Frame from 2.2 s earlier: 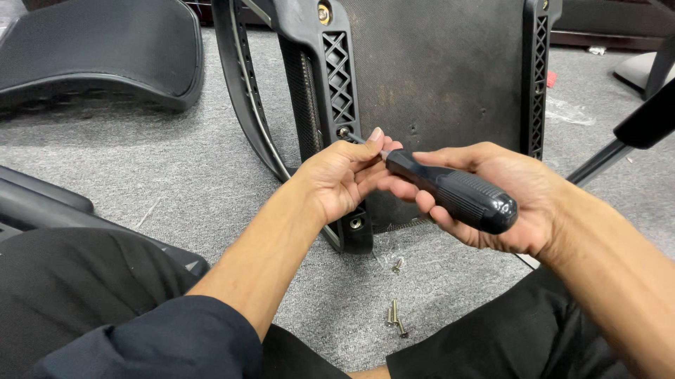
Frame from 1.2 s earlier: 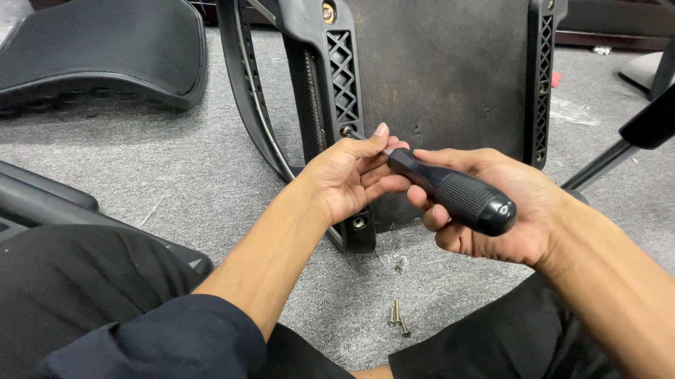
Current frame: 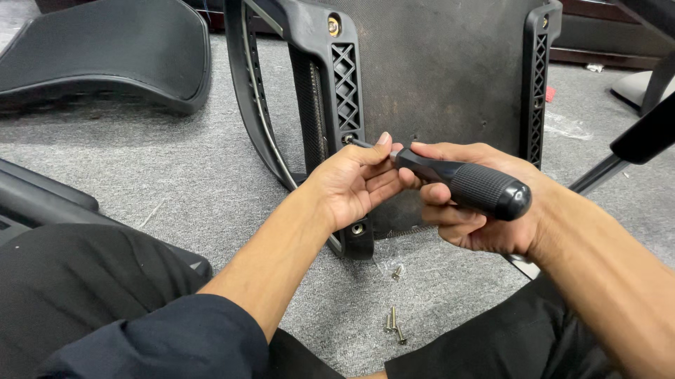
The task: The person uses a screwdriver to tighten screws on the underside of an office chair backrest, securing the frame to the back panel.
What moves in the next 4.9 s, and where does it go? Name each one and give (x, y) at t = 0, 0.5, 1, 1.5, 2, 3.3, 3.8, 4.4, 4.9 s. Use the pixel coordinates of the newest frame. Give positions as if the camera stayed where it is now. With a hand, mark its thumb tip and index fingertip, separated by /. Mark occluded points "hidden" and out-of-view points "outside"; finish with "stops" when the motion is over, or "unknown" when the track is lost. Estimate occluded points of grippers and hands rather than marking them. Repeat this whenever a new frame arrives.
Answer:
black-handled screwdriver: (448, 177) (440, 191) (445, 161) (444, 181) (441, 167) (450, 163) (444, 174) (437, 193) (443, 180)
left hand: (387, 134)/(396, 151) (397, 137)/(398, 155) (384, 129)/(405, 129) (389, 131)/(389, 151) (377, 129)/(389, 143) (386, 129)/(390, 152) (388, 134)/(394, 142) (391, 137)/(392, 149) (381, 132)/(398, 143)
right hand: (423, 145)/(415, 179) (407, 150)/(407, 194) (427, 134)/(384, 166) (411, 149)/(414, 183) (436, 147)/(386, 177) (416, 138)/(413, 171) (441, 147)/(416, 184) (401, 169)/(422, 196) (427, 151)/(407, 179)

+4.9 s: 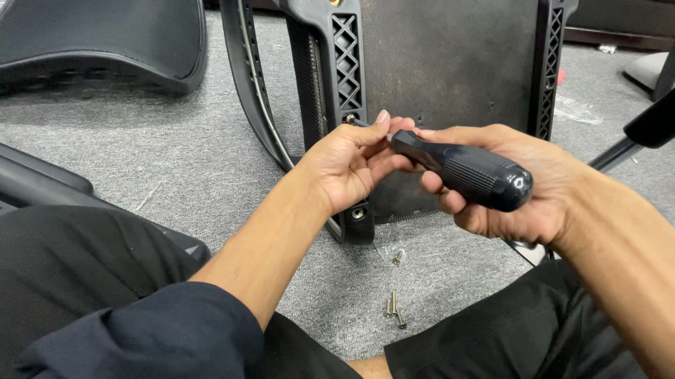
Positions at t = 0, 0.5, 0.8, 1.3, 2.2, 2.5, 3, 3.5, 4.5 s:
black-handled screwdriver: (448, 163) (448, 166) (453, 167) (460, 170) (458, 154) (449, 169) (445, 166) (444, 161) (459, 147)
left hand: (384, 112)/(402, 124) (401, 114)/(401, 139) (393, 116)/(398, 129) (394, 117)/(410, 138) (385, 114)/(391, 136) (397, 117)/(395, 133) (395, 115)/(394, 138) (387, 109)/(390, 127) (396, 111)/(395, 130)
right hand: (432, 133)/(411, 162) (419, 125)/(431, 167) (444, 131)/(416, 180) (440, 148)/(464, 195) (434, 119)/(412, 154) (423, 128)/(400, 168) (425, 131)/(406, 161) (440, 128)/(399, 169) (437, 111)/(418, 148)

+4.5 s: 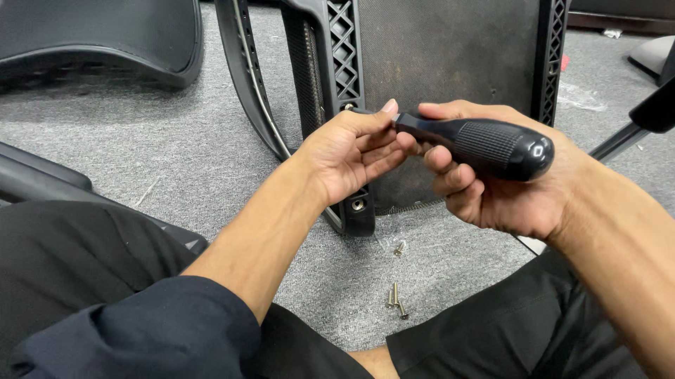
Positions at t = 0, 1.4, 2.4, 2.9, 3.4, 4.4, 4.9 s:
black-handled screwdriver: (459, 138) (460, 134) (464, 124) (444, 152) (451, 158) (445, 170) (451, 130)
left hand: (394, 102)/(393, 122) (396, 98)/(397, 112) (396, 96)/(389, 115) (398, 102)/(395, 133) (398, 105)/(400, 124) (402, 114)/(402, 135) (391, 92)/(395, 114)
right hand: (436, 100)/(417, 139) (447, 109)/(404, 130) (460, 112)/(412, 107) (413, 116)/(408, 153) (444, 118)/(396, 168) (416, 118)/(407, 174) (428, 100)/(413, 128)

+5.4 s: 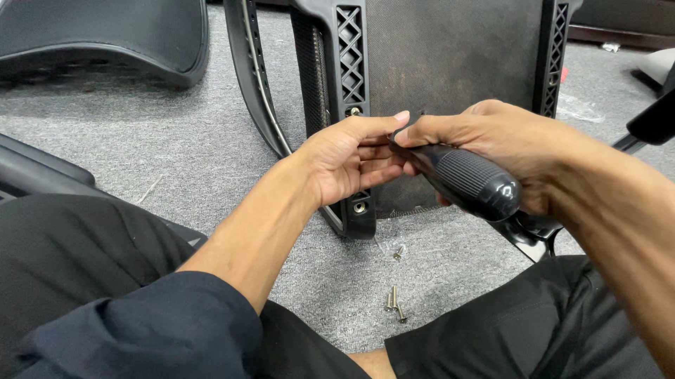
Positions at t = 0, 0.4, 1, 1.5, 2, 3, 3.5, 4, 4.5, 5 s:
black-handled screwdriver: (445, 168) (448, 164) (442, 180) (442, 186) (449, 183) (458, 184) (442, 197) (438, 185) (432, 194) (422, 187)
left hand: (405, 115)/(404, 138) (398, 110)/(407, 130) (406, 116)/(399, 137) (403, 123)/(403, 136) (399, 123)/(400, 142) (404, 124)/(403, 142) (401, 129)/(400, 143) (400, 125)/(406, 137) (404, 130)/(396, 145) (384, 121)/(402, 128)
right hand: (405, 127)/(426, 173) (442, 134)/(400, 159) (407, 173)/(425, 167) (444, 142)/(388, 168) (421, 145)/(430, 190) (417, 149)/(430, 185) (410, 159)/(445, 200) (417, 136)/(389, 157) (414, 175)/(430, 198) (421, 148)/(396, 164)

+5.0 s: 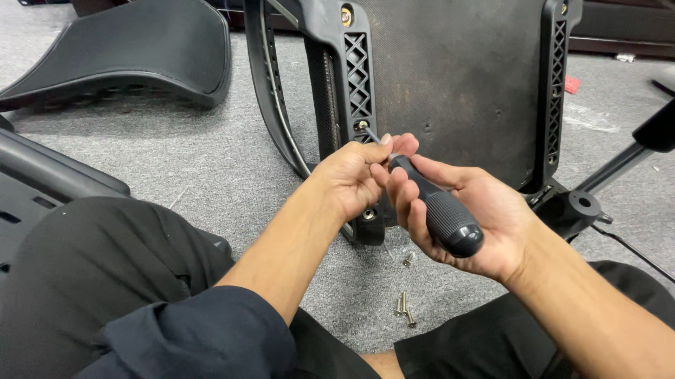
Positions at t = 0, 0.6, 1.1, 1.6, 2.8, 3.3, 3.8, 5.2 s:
black-handled screwdriver: (426, 196) (444, 187) (433, 197) (463, 193) (457, 193) (458, 190) (454, 188) (465, 179)
left hand: (389, 136)/(407, 141) (405, 136)/(404, 145) (390, 140)/(401, 139) (369, 110)/(366, 141) (365, 114)/(373, 129) (363, 112)/(373, 137) (358, 117)/(375, 137) (356, 120)/(381, 125)
right hand: (423, 159)/(399, 173) (426, 176)/(449, 182) (407, 155)/(404, 190) (425, 161)/(434, 194) (425, 161)/(426, 191) (427, 160)/(427, 186) (423, 157)/(424, 186) (436, 149)/(434, 177)

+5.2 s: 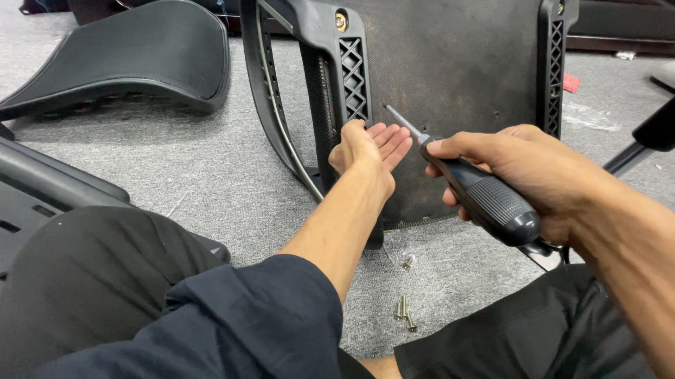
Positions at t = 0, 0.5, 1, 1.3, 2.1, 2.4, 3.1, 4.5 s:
black-handled screwdriver: (467, 180) (474, 177) (471, 181) (473, 179) (463, 188) (460, 186) (445, 197) (450, 207)
left hand: (357, 122)/(382, 126) (362, 127)/(374, 137) (363, 125)/(370, 140) (359, 123)/(377, 137) (363, 120)/(365, 133) (356, 125)/(371, 121) (363, 119)/(372, 133) (360, 129)/(381, 141)
right hand: (437, 150)/(436, 178) (445, 143)/(440, 171) (441, 147)/(437, 176) (443, 145)/(437, 175) (434, 155)/(432, 184) (437, 147)/(422, 178) (421, 162)/(415, 183) (432, 174)/(410, 204)

